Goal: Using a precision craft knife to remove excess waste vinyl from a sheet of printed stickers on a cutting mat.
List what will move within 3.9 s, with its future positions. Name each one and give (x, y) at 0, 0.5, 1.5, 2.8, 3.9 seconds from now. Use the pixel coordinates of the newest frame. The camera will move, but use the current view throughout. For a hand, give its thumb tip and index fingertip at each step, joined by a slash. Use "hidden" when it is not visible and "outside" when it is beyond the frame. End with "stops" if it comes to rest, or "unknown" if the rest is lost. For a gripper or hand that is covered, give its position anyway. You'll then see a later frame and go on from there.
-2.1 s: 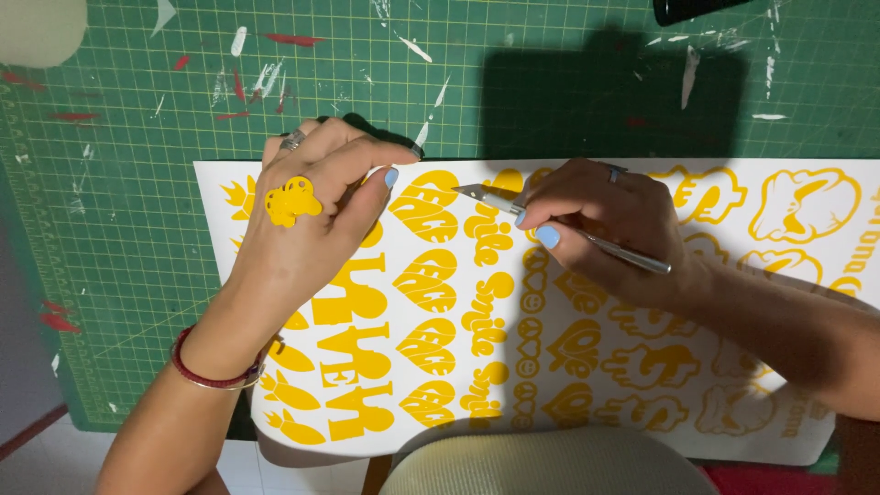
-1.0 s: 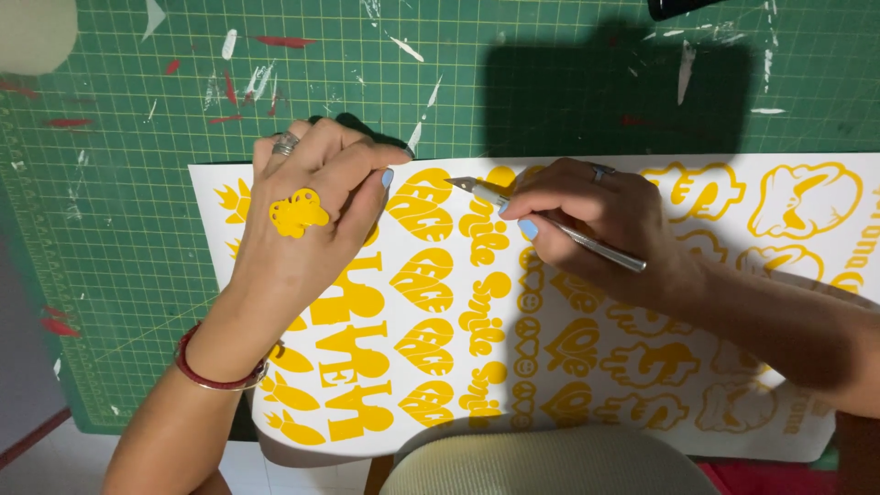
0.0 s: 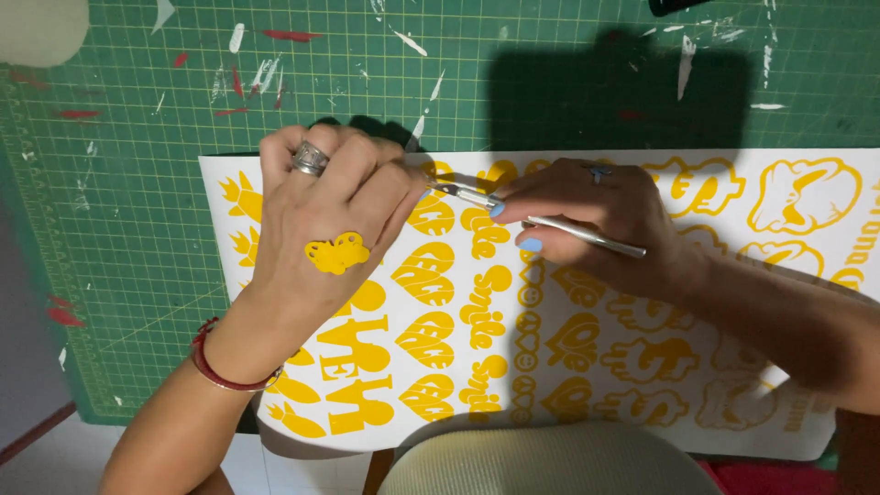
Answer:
silver precision craft knife: (536, 220) (548, 224) (561, 243) (547, 266) (543, 274)
left hand: (423, 171)/(413, 181) (346, 166)/(346, 177) (354, 170)/(351, 170) (356, 163)/(353, 166) (427, 262)/(429, 253)
right hand: (526, 239)/(504, 213) (541, 230)/(517, 224) (546, 242)/(522, 245) (534, 264)/(511, 271) (532, 282)/(503, 274)

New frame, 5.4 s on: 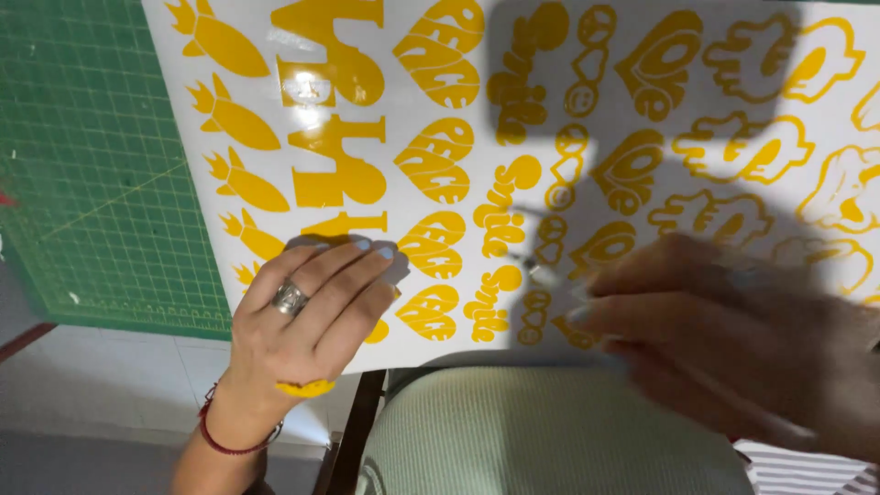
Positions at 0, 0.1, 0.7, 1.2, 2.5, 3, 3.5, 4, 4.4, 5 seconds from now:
silver precision craft knife: (660, 351) (607, 315) (563, 270) (555, 274) (570, 332) (549, 297) (584, 276) (614, 211) (583, 140) (579, 125)
left hand: (384, 280)/(387, 286) (380, 281)/(387, 286) (419, 244)/(433, 231) (432, 250)/(444, 218) (408, 344)/(410, 350) (398, 305)/(410, 307) (395, 264)/(413, 251) (400, 254)/(415, 243) (404, 245)/(414, 232) (429, 152)/(424, 80)
right hand: (632, 301)/(645, 304) (592, 325)/(553, 303) (552, 279)/(529, 261) (538, 279)/(522, 266) (548, 342)/(530, 324) (538, 310)/(517, 287) (588, 301)/(541, 256) (601, 238)/(563, 193) (567, 154)/(544, 122) (577, 135)/(539, 108)

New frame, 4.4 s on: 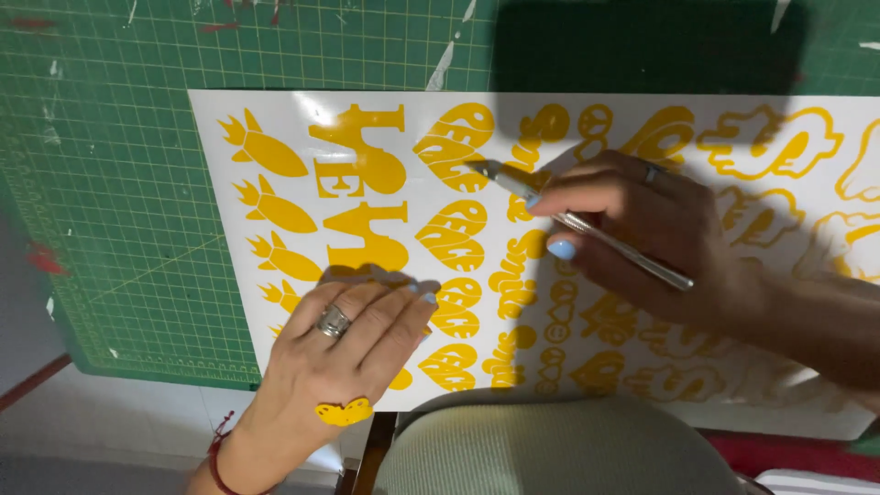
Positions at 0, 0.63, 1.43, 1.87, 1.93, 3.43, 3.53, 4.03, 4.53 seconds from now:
silver precision craft knife: (577, 224) (574, 206) (584, 262) (580, 271) (578, 271) (569, 289) (572, 312) (564, 324) (547, 326)
left hand: (415, 310)/(424, 298) (438, 221)/(432, 163) (413, 233)/(424, 239) (380, 281)/(401, 286) (382, 282)/(403, 286) (429, 285)/(432, 273) (418, 298)/(430, 300) (414, 334)/(419, 334) (418, 330)/(422, 333)
right hand: (563, 238)/(541, 206) (572, 215)/(537, 190) (577, 275)/(536, 258) (558, 275)/(535, 267) (555, 273)/(532, 264) (549, 307)/(521, 292) (553, 334)/(522, 320) (528, 335)/(516, 328) (523, 331)/(506, 323)

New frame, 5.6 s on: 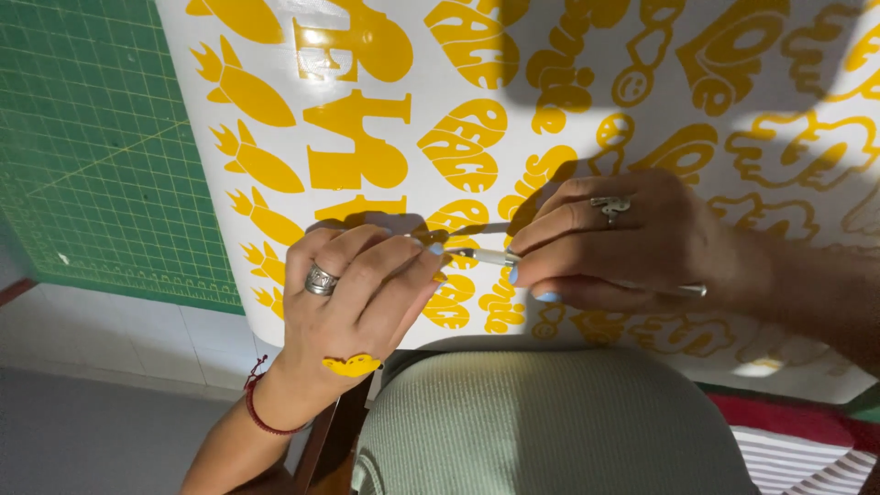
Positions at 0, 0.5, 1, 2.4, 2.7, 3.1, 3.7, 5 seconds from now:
silver precision craft knife: (575, 271) (649, 194) hidden (559, 340) (565, 368) (568, 390) (543, 359) (529, 438)
left hand: (432, 262)/(430, 258) (414, 293)/(416, 287) (416, 299)/(404, 311) (448, 291)/(456, 282) (448, 319)/(450, 317) (420, 353)/(417, 356) (432, 318)/(436, 315) (390, 399)/(394, 392)
right hand: (539, 291)/(518, 278) (660, 234)/(618, 226) unknown

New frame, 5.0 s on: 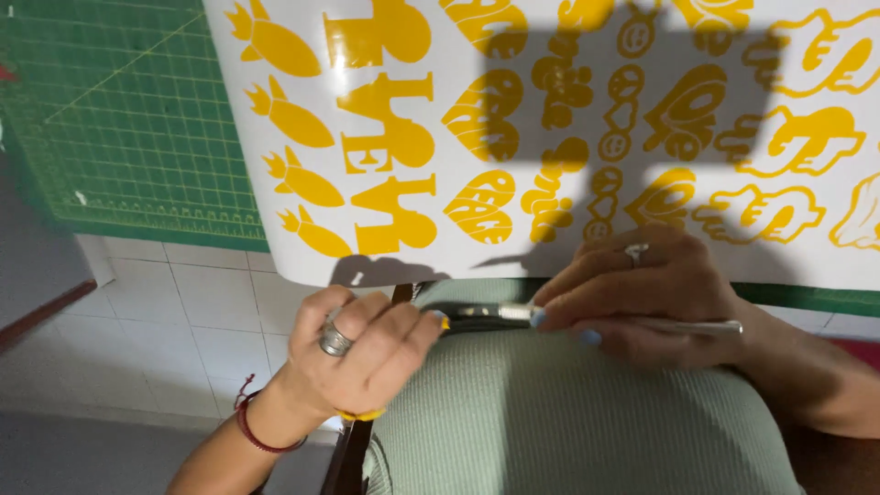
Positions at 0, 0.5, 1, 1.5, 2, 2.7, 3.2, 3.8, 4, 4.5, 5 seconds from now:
silver precision craft knife: (598, 320) (513, 272) (516, 250) (501, 261) (509, 249) (496, 254) (493, 256) (488, 266) (490, 263) (485, 260) (474, 268)
left hand: (427, 321)/(431, 318) (373, 279)/(366, 287) (364, 280)/(354, 292) (361, 274)/(355, 282) (363, 262)/(362, 267) (362, 261)/(361, 267) (386, 246)/(386, 246) (387, 244)/(382, 247) (370, 251)/(372, 254) (372, 252)/(371, 254) (356, 248)/(360, 251)
right hand: (581, 328)/(539, 325) (487, 280)/(461, 264) (491, 243)/(475, 252) (477, 254)/(458, 257) (487, 238)/(473, 243) (473, 242)/(460, 248) (469, 245)/(457, 252) (466, 268)/(450, 268) (467, 264)/(454, 268) (465, 258)/(448, 257) (452, 268)/(438, 267)

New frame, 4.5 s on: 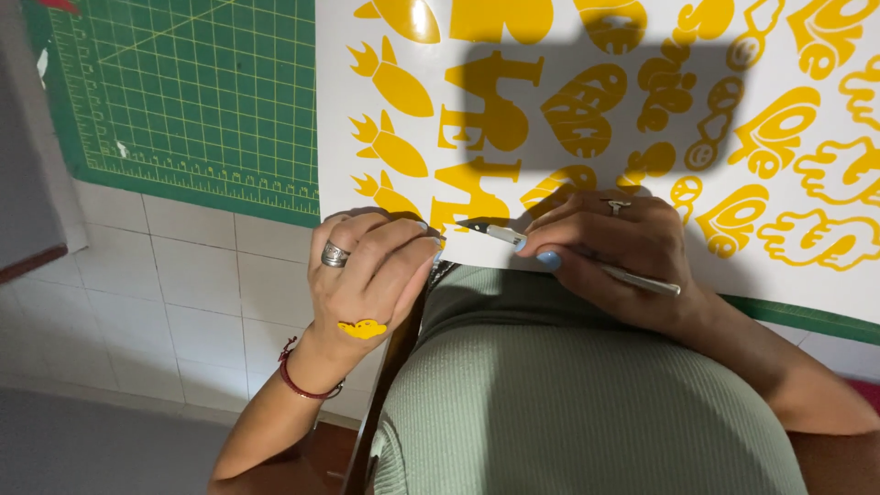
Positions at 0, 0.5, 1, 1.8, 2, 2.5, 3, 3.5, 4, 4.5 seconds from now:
silver precision craft knife: (567, 257) (554, 264) (546, 269) (645, 244) (632, 254) (622, 259) (614, 264) (603, 267) (617, 264) (632, 243)
left hand: (430, 239)/(431, 241) (417, 233)/(420, 237) (404, 219)/(410, 222) (410, 256)/(409, 266) (417, 246)/(453, 244) (443, 234)/(457, 228) (450, 223)/(484, 213) (464, 227)/(482, 217) (458, 222)/(469, 217) (425, 215)/(438, 213)
right hand: (548, 253)/(523, 251) (532, 262)/(512, 260) (521, 268)/(504, 259) (641, 235)/(600, 236) (613, 241)/(584, 244) (601, 246)/(573, 250) (596, 257)/(569, 251) (586, 265)/(556, 255) (600, 264)/(570, 256) (614, 235)/(581, 233)

